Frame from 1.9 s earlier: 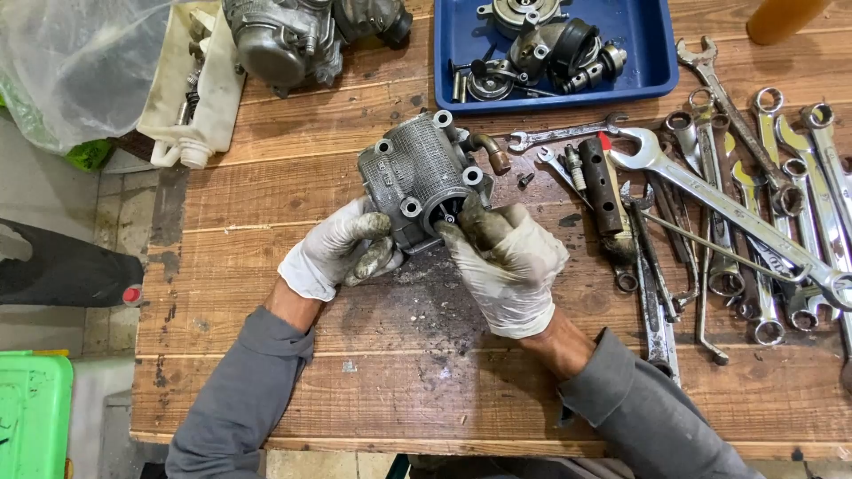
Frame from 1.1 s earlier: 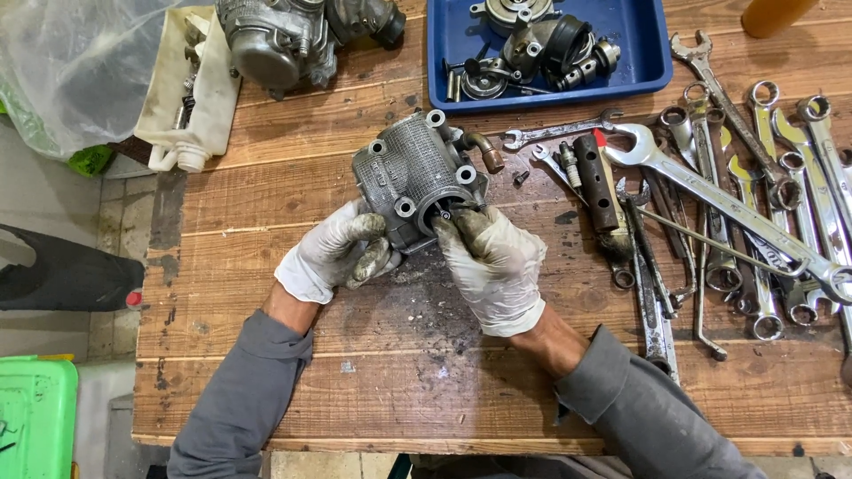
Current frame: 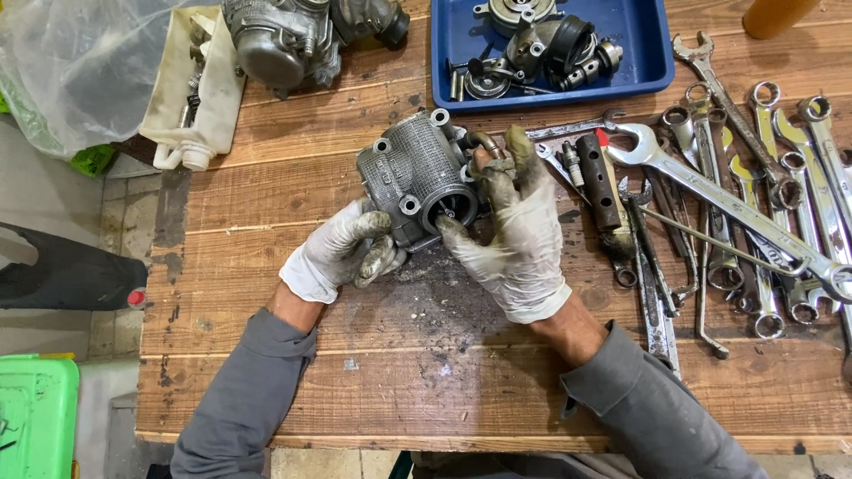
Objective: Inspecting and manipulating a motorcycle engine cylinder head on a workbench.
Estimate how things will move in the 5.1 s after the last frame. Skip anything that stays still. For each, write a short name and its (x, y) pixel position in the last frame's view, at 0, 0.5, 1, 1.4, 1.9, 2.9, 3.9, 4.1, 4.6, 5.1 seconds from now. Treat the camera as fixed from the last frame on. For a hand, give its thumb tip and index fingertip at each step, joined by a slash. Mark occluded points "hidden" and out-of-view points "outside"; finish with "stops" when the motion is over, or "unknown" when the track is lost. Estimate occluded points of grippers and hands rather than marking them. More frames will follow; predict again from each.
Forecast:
short steel pin: (454, 84) (454, 84) (454, 84) (454, 84) (454, 84) hidden hidden (441, 19) (380, 37) (371, 29)
left hand: (387, 228)/(405, 222) (388, 229)/(411, 220) (388, 226)/(413, 219) (387, 232)/(405, 240) (321, 271)/(356, 242) (463, 99)/(465, 62) (466, 60)/(456, 39) (452, 31)/(438, 3) (365, 22)/(378, 12) (341, 14)/(353, 3)
right hand: (441, 213)/(474, 146) (447, 220)/(477, 150) (449, 218)/(480, 152) (451, 216)/(482, 149) (444, 220)/(491, 139) (447, 218)/(488, 142) (446, 221)/(489, 152) (445, 223)/(487, 153) (444, 224)/(481, 144) (444, 221)/(478, 141)

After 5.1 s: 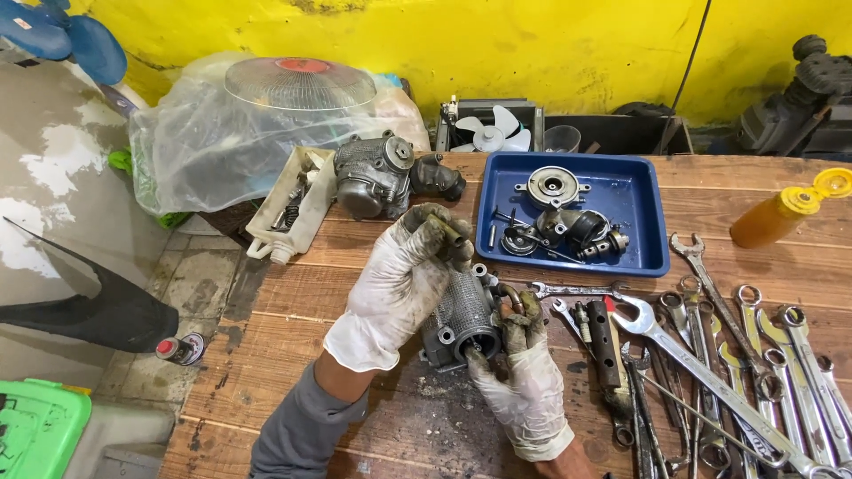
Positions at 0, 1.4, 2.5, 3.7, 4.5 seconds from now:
short steel pin: (451, 236) hidden (416, 343) hidden hidden
left hand: (435, 226)/(443, 219) (400, 321)/(396, 308) (419, 347)/(424, 330) (437, 334)/(447, 328) (466, 355)/(473, 334)
right hand: (472, 354)/(508, 303) (465, 340)/(488, 303) (477, 330)/(505, 289) (469, 331)/(499, 294) (479, 347)/(504, 305)

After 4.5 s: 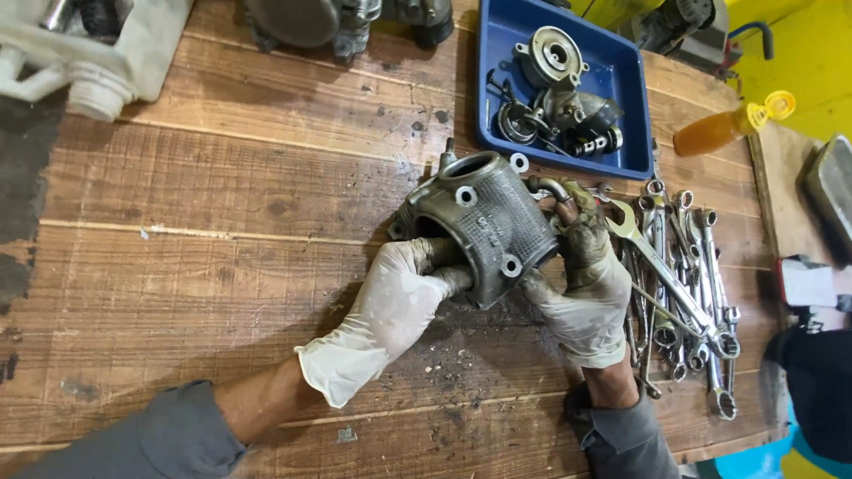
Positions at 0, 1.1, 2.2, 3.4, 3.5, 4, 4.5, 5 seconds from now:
grey finned cylinder head: (477, 226) (520, 236) (522, 237) (518, 236) (519, 236) (491, 227) (508, 233) (498, 232)
left hand: (491, 272)/(492, 242) (516, 265)/(504, 258) (516, 270)/(510, 262) (504, 267)/(496, 270) (511, 268)/(502, 268) (461, 264)/(455, 261) (489, 230)/(484, 248) (461, 260)/(472, 269)
right hand: (510, 261)/(560, 205) (541, 255)/(567, 205) (545, 258)/(553, 247) (530, 261)/(551, 220) (529, 260)/(551, 218) (524, 259)/(545, 205) (526, 287)/(529, 266) (541, 288)/(542, 276)

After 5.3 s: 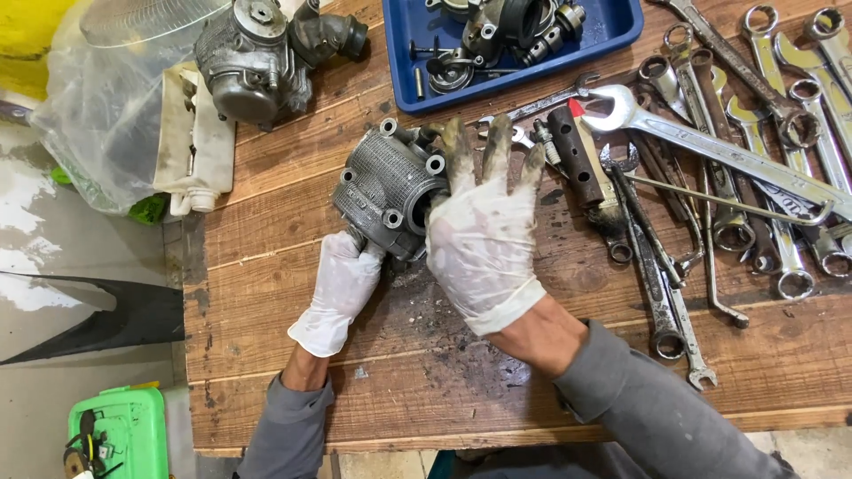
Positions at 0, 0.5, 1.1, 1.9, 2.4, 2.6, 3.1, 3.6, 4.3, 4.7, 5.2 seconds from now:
left hand: (391, 226)/(375, 259) (392, 226)/(402, 231) (390, 235)/(404, 225) (361, 147)/(369, 149) (365, 153)/(368, 183) (357, 147)/(376, 154) (371, 146)/(366, 186) (387, 153)/(387, 186) (381, 150)/(385, 194) (387, 156)/(378, 204) (376, 158)/(394, 182)
right hand: (453, 223)/(460, 218) (378, 230)/(430, 250) (433, 234)/(416, 187) (423, 223)/(408, 203) (487, 157)/(500, 152) (494, 154)/(514, 147) (424, 217)/(422, 188) (433, 227)/(434, 197) (431, 227)/(424, 207) (421, 219)/(426, 202) (423, 213)/(428, 201)

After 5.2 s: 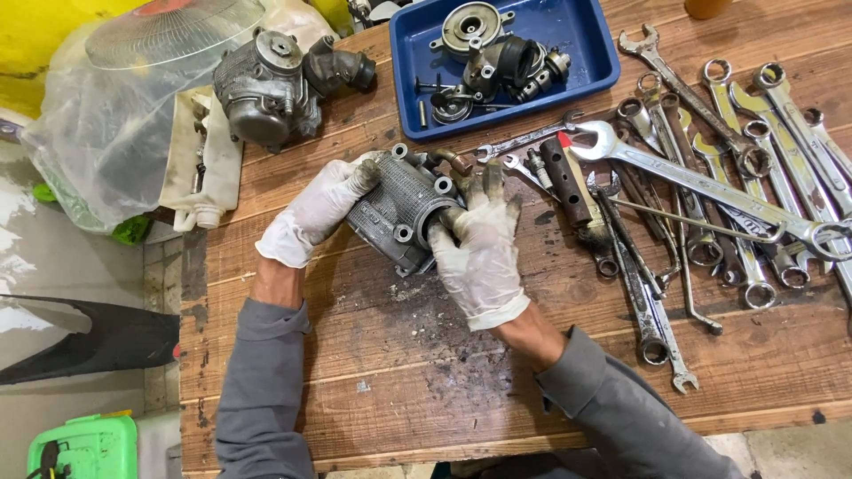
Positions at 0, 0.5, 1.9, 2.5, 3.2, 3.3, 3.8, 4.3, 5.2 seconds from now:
left hand: (392, 171)/(404, 195) (383, 157)/(397, 182) (323, 210)/(339, 227) (341, 199)/(359, 217) (318, 221)/(325, 223) (339, 238)/(349, 247) (411, 266)/(418, 253) (392, 256)/(397, 245) (385, 260)/(404, 242)
right hand: (427, 225)/(430, 216) (442, 229)/(446, 221) (452, 236)/(447, 235) (450, 235)/(442, 230) (457, 238)/(450, 230) stops

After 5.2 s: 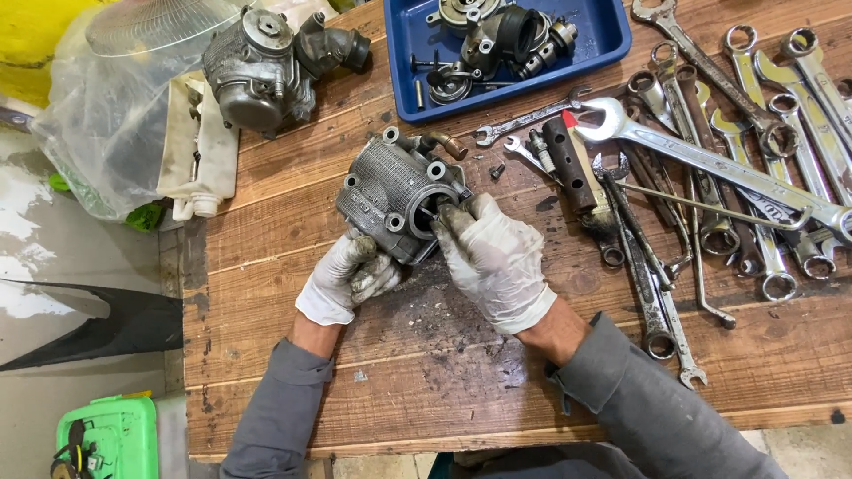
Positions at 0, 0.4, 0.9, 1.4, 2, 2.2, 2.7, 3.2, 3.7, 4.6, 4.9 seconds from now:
left hand: (381, 250)/(401, 231) (381, 243)/(400, 229) (379, 250)/(402, 234) (375, 251)/(405, 241) (371, 246)/(410, 247) (371, 251)/(405, 241) (392, 229)/(400, 223) (396, 234)/(401, 235) (391, 239)/(398, 243) (391, 239)/(395, 229) (391, 237)/(396, 222)
right hand: (447, 226)/(445, 217) (443, 227)/(444, 215) (435, 224)/(449, 213) (424, 229)/(446, 213) (425, 245)/(439, 226) (432, 223)/(438, 220) (442, 212)/(451, 236) (430, 225)/(440, 224) (459, 208)/(470, 200) (430, 219)/(438, 228) (415, 222)/(431, 223)

